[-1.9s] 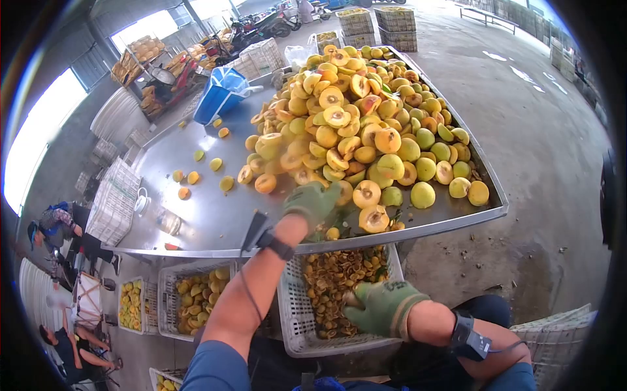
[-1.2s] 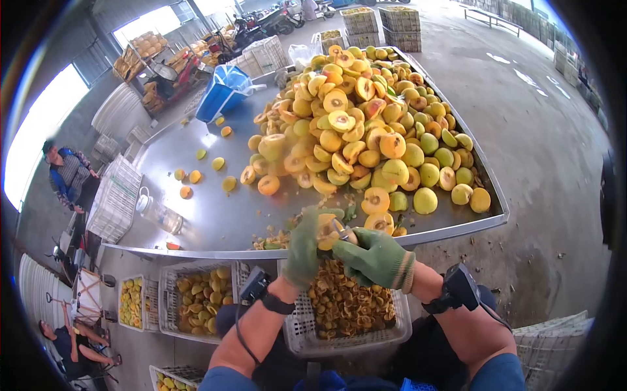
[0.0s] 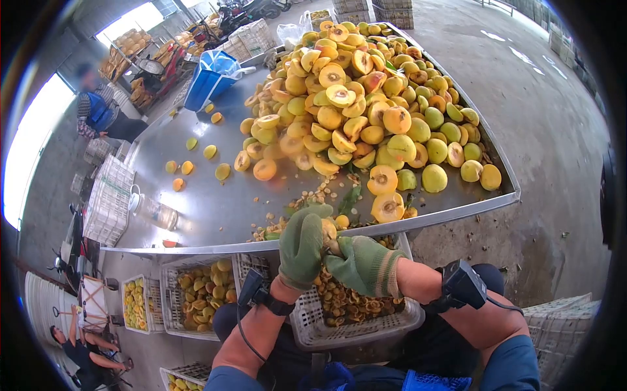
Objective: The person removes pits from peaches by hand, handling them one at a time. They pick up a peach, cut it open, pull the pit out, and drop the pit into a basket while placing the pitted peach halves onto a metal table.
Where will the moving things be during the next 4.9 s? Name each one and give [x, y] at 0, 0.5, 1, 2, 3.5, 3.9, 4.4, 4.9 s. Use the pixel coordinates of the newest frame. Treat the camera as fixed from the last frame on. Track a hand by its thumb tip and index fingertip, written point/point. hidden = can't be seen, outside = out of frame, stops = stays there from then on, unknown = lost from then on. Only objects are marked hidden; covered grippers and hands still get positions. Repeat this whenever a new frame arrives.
metal pitting knife: [333, 246] [337, 251] [338, 258] [324, 268] [458, 180] [386, 222] [343, 228] [341, 239]
yellow peach half: [326, 232] [330, 235] [331, 241] [320, 248] hidden hidden hidden hidden
yellow peach half: [388, 207] [388, 207] [388, 207] [388, 207] [385, 208] [328, 202] [329, 222] [334, 224]
left hand: [315, 223]/[324, 211] [318, 228]/[325, 215] [325, 234]/[330, 224] [294, 232]/[321, 219] [386, 211]/[386, 195] [327, 200]/[333, 186] [316, 223]/[325, 204] [324, 215]/[332, 205]
right hand: [327, 261]/[327, 262] [330, 273]/[329, 274] [334, 281]/[329, 282] [320, 289]/[326, 306] [444, 196]/[432, 216] [368, 227]/[369, 247] [333, 239]/[337, 252] [334, 251]/[336, 249]

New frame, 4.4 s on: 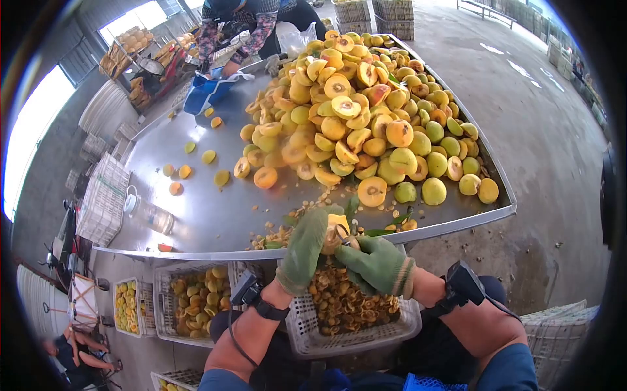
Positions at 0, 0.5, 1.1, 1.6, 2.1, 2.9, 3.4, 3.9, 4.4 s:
metal pitting knife: [348, 239] [344, 250] [341, 257] [343, 261] [345, 265] [344, 267] [343, 301] [351, 354] [425, 221]
yellow peach half: [334, 233] [338, 235] [338, 236] [339, 242] [338, 246] [344, 247] [309, 249] hidden hidden
left hand: [321, 234]/[330, 215] [329, 226]/[337, 216] [329, 229]/[336, 215] [338, 236]/[346, 225] [337, 242]/[347, 230] [330, 242]/[343, 222] [281, 230]/[317, 220] [200, 275]/[190, 266] [391, 203]/[378, 183]
right hand: [338, 249]/[341, 262] [338, 262]/[339, 260] [329, 267]/[325, 277] [336, 281]/[333, 281] [336, 281]/[340, 289] [340, 284]/[348, 306] [339, 303]/[337, 326] [347, 380]/[335, 370] [412, 237]/[409, 249]

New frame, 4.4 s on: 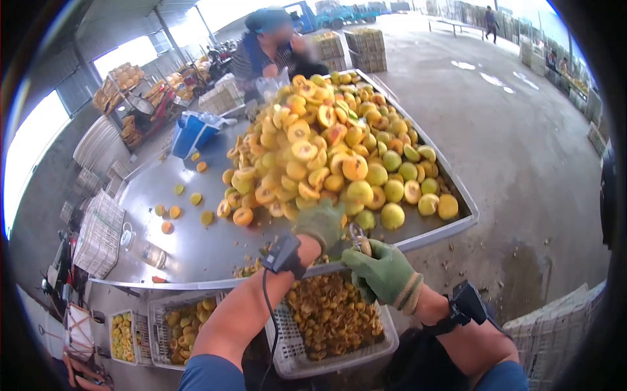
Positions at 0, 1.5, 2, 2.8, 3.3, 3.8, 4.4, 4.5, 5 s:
metal pitting knife: [360, 240] [295, 262] [299, 263] [299, 263] [302, 265] [300, 268] [298, 265] [295, 263] [298, 273]
yellow peach half: [338, 217] [288, 251] [291, 254] [290, 258] [292, 258] [289, 254] [288, 256] [287, 257] [288, 264]
left hand: [347, 230]/[335, 215] [282, 240]/[289, 237] [282, 241]/[290, 238] [291, 260]/[286, 240] [283, 246]/[294, 241] [284, 246]/[289, 238] [277, 255]/[286, 237] [263, 246]/[289, 234] [277, 262]/[288, 242]
right hand: [347, 255]/[349, 266] [291, 273]/[295, 272] [295, 276]/[299, 270] [297, 273]/[300, 273] [298, 281]/[297, 280] [290, 278]/[293, 289] [294, 284]/[295, 296] [292, 284]/[295, 296] [293, 295]/[301, 302]

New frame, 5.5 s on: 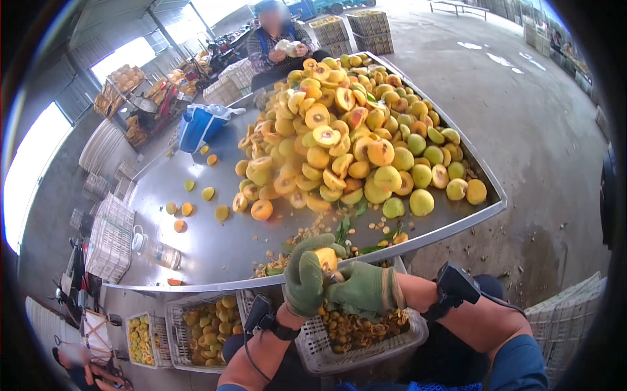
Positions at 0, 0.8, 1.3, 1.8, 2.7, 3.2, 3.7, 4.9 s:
metal pitting knife: [334, 276] [334, 280] [334, 278] [327, 289] [327, 321] [319, 356] [336, 337] [322, 348]
yellow peach half: [324, 260] [329, 264] [332, 264] [327, 273] [291, 266] [250, 314] [323, 329] [298, 333]
left hand: [308, 254]/[328, 240] [313, 258]/[332, 241] [317, 262]/[334, 243] [311, 280]/[322, 244] [260, 252]/[290, 240] [220, 306]/[245, 289] [307, 325]/[319, 305] [273, 326]/[289, 302]
right hand: [328, 293]/[327, 298] [328, 303]/[339, 313] [328, 300]/[340, 314] [331, 297]/[342, 318] [325, 309]/[332, 346] [320, 372]/[334, 375] [329, 352]/[335, 341] [321, 366]/[329, 372]

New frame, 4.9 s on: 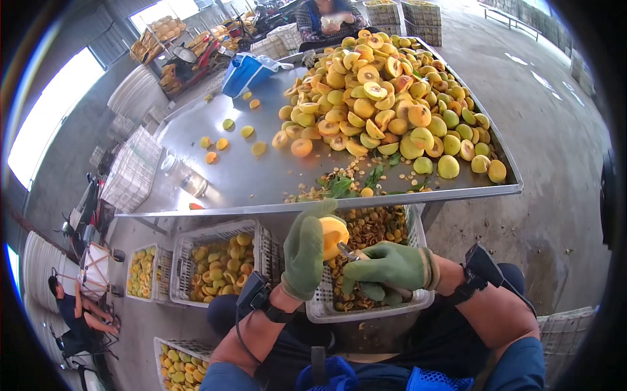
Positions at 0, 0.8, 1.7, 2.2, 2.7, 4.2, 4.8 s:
metal pitting knife: [352, 255] [363, 252] [379, 266] [361, 241] [375, 215] [365, 156] [354, 178]
yellow peach half: [331, 238] [352, 243] hidden hidden hidden hidden hidden
orange peach half: [302, 147] [302, 147] [302, 147] [302, 147] [303, 144] [347, 182] [337, 187]
left hand: [310, 222]/[328, 206] [348, 228]/[355, 221] [225, 247]/[220, 244] [227, 261]/[227, 255] [310, 145]/[294, 132] [318, 144]/[343, 144] [323, 159]/[339, 156]
right hand: [349, 272]/[351, 288] [363, 263]/[375, 254] [375, 274]/[389, 269] [354, 249]/[363, 241] [371, 224]/[384, 222] [356, 167]/[352, 167] [353, 187]/[361, 181]

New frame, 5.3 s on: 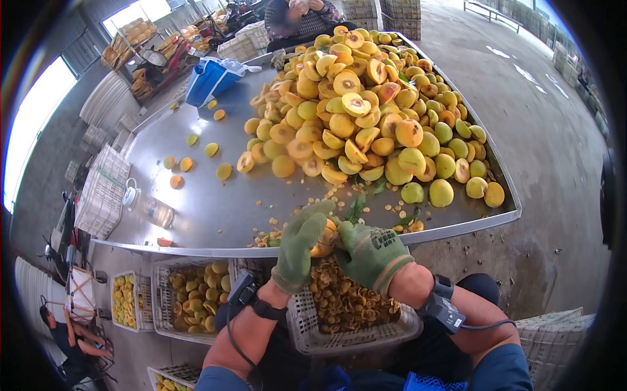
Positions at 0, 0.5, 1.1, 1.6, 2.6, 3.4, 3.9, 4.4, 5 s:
metal pitting knife: [338, 242] [331, 254] [339, 254] [341, 256] [347, 260] [343, 257] hidden hidden [337, 250]
orange peach half: [324, 238] [324, 237] [327, 238] [328, 238] [343, 249] [336, 248] [330, 244] [308, 239] [328, 243]
left hand: [315, 218]/[329, 209] [313, 224]/[326, 219] [327, 229]/[329, 218] [331, 231]/[338, 224] [339, 237]/[352, 236] [328, 230]/[343, 215] [324, 235]/[330, 226] [310, 239]/[316, 222] [321, 223]/[333, 211]
right hand: [338, 252]/[345, 235] [331, 264]/[337, 255] [328, 269]/[322, 267] [344, 267]/[349, 254] [351, 273]/[358, 257] [343, 271]/[346, 260] [328, 276]/[330, 272] [345, 247]/[347, 236] [344, 261]/[347, 254]

